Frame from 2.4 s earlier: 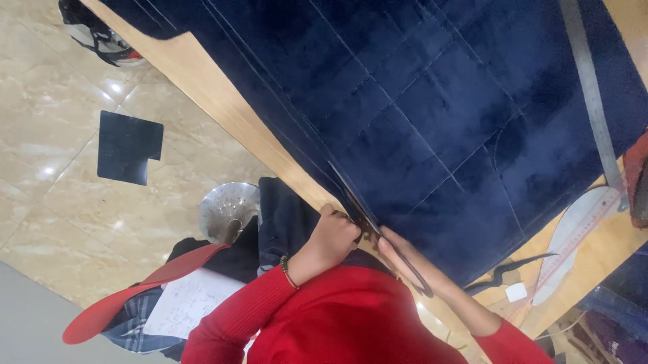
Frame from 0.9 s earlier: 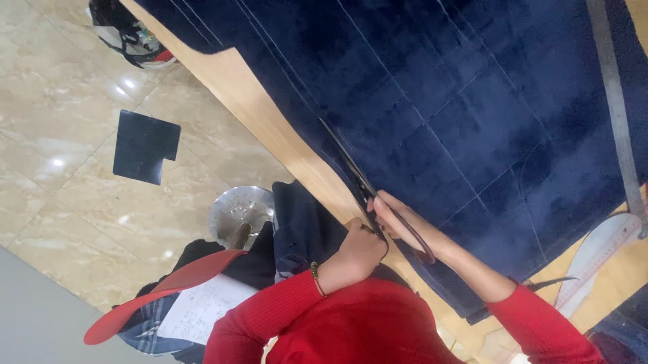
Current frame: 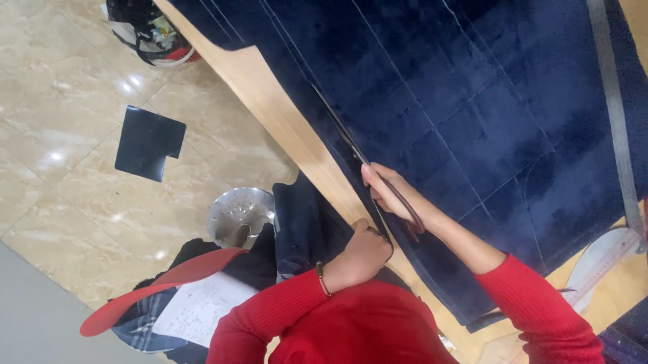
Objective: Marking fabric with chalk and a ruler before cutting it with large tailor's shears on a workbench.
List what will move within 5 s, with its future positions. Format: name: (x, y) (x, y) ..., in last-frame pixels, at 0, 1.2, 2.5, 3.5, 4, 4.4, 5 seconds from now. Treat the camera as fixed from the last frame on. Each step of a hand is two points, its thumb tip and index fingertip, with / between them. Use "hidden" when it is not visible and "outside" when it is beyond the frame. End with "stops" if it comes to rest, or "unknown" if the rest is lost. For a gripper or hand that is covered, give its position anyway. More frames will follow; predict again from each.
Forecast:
large tailor's shears: (367, 165) (344, 135) (329, 114) (320, 98) (312, 83) (302, 73) (282, 38)
long navy fabric strip: (371, 207) (327, 159) (325, 156) (314, 144) (321, 147) stops
left hand: (378, 260)/(375, 257) (314, 153)/(316, 146) (303, 154)/(311, 150) (304, 125)/(306, 122) (302, 129)/(307, 127) stops
right hand: (363, 164)/(367, 186) (334, 131)/(345, 140) (328, 117)/(335, 145) (309, 86)/(324, 107) (306, 81)/(311, 108) (299, 71)/(307, 105) (276, 34)/(288, 73)

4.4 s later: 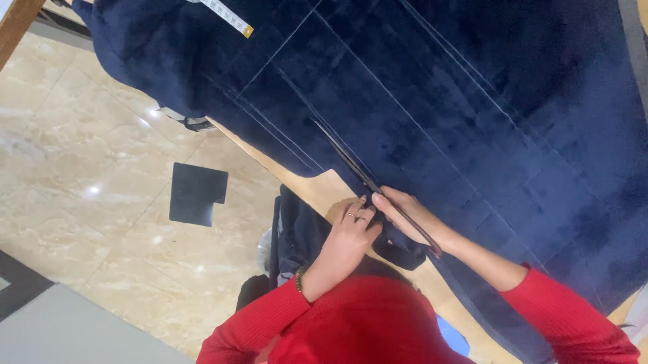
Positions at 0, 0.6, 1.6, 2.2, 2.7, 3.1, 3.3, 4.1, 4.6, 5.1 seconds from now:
large tailor's shears: (375, 189) (356, 165) (332, 135) (322, 118) (324, 118) (430, 228) (428, 276) (368, 256) (343, 219) (343, 219)
long navy fabric strip: (395, 246) (395, 243) (395, 243) (393, 244) (394, 248) (326, 243) (290, 253) (269, 337) (251, 349) (91, 323)
left hand: (374, 228)/(378, 225) (371, 230)/(378, 226) (370, 231)/(378, 227) (373, 229)/(379, 226) (376, 230)/(377, 227) (269, 256)/(293, 244) (230, 300)/(242, 296) outside outside (37, 349)/(38, 339)
right hand: (375, 194)/(381, 213) (355, 170)/(362, 190) (329, 140)/(338, 161) (319, 123)/(334, 144) (321, 126)/(334, 142) (443, 248)/(412, 244) (454, 299)/(414, 275) (390, 259)/(352, 261) (357, 213)/(328, 227) (354, 231)/(336, 231)

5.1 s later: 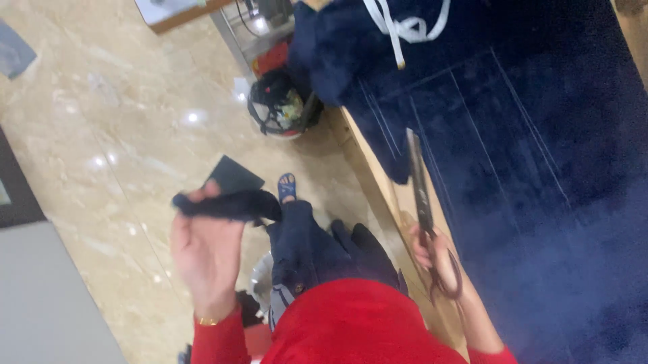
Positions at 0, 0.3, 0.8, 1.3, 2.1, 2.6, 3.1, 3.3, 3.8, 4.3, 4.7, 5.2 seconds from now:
large tailor's shears: (426, 222) (408, 188) (410, 206) (398, 152) (350, 139) (349, 109) (359, 86) (363, 75) (373, 73) (366, 87) (390, 75) (396, 72)
long navy fabric strip: (231, 205) (232, 84) (272, 73) hidden hidden hidden hidden hidden hidden hidden hidden hidden
left hand: (186, 206)/(196, 196) (211, 75)/(226, 70) (275, 88)/(273, 86) (376, 146)/(405, 107) (391, 84)/(415, 61) (375, 78)/(384, 60) (388, 59)/(388, 60) (386, 59)/(388, 62) (384, 61)/(386, 64) stops
right hand: (439, 232)/(409, 235) (415, 207)/(387, 204) (402, 218)/(401, 205) (377, 156)/(390, 155) (333, 137)/(336, 142) (349, 106)/(332, 109) (360, 79)/(342, 84) (362, 64)/(337, 74) (371, 65)/(348, 74) (372, 84)/(349, 84) (393, 73)/(362, 75) (396, 69)/(369, 70)

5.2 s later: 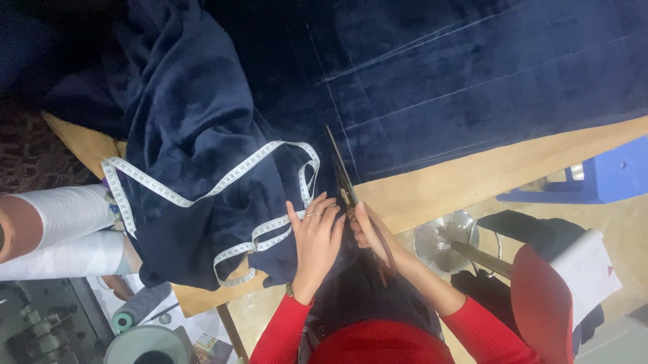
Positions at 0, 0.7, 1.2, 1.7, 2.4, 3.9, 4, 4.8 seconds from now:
large tailor's shears: (352, 198) (347, 182) (345, 174) (339, 159) (335, 153) outside outside outside
right hand: (352, 201)/(348, 226) (343, 186)/(341, 203) (337, 181)/(336, 182) (337, 161)/(333, 171) (331, 151)/(326, 169) outside/(628, 232) outside/(646, 216) outside

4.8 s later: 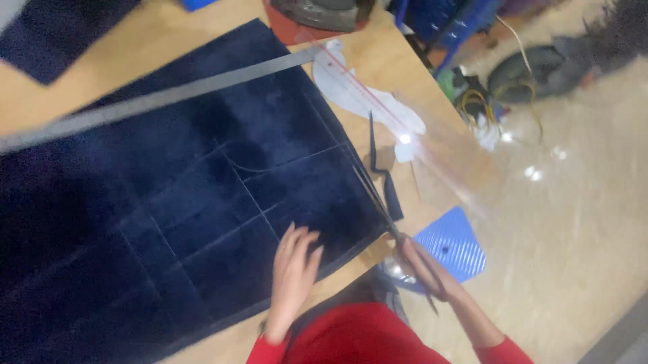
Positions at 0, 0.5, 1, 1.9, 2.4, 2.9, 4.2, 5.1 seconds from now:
large tailor's shears: (394, 231) (425, 139) (383, 107) (375, 115) (361, 117) (353, 123) (324, 136) (319, 157)
left hand: (323, 250)/(321, 238) (373, 169)/(347, 150) (356, 173)/(350, 153) (354, 169)/(351, 147) (356, 170)/(355, 150) (356, 168)/(355, 149) (360, 168)/(357, 154) (376, 182)/(364, 165)
right hand: (409, 242)/(401, 262) (425, 131)/(418, 143) (389, 112)/(375, 114) (382, 117)/(368, 124) (363, 122)/(354, 129) (352, 132)/(359, 134) (320, 144)/(331, 143) (317, 161)/(339, 167)

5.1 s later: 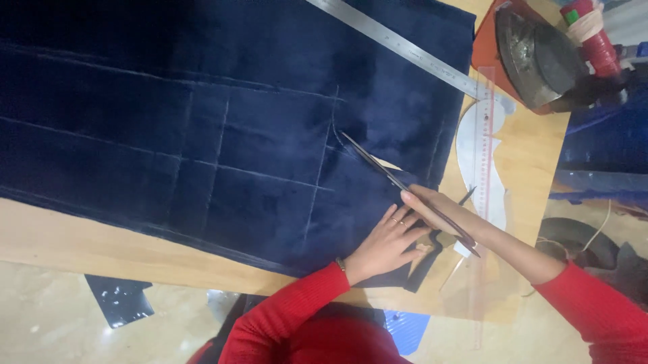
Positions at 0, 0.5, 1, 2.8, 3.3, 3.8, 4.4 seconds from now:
large tailor's shears: (403, 188) (387, 192) (375, 189) (344, 170) (344, 168) (383, 159) (403, 95)
left hand: (425, 252)/(428, 228) (368, 250)/(378, 227) (364, 250)/(378, 221) (351, 230)/(372, 211) (362, 243)/(372, 225) (362, 187)/(356, 162) (368, 157)/(343, 117)
right hand: (400, 192)/(408, 209) (385, 192)/(387, 211) (364, 185)/(371, 203) (334, 184)/(332, 193) (339, 170)/(328, 189) (383, 154)/(378, 184) (397, 101)/(396, 99)

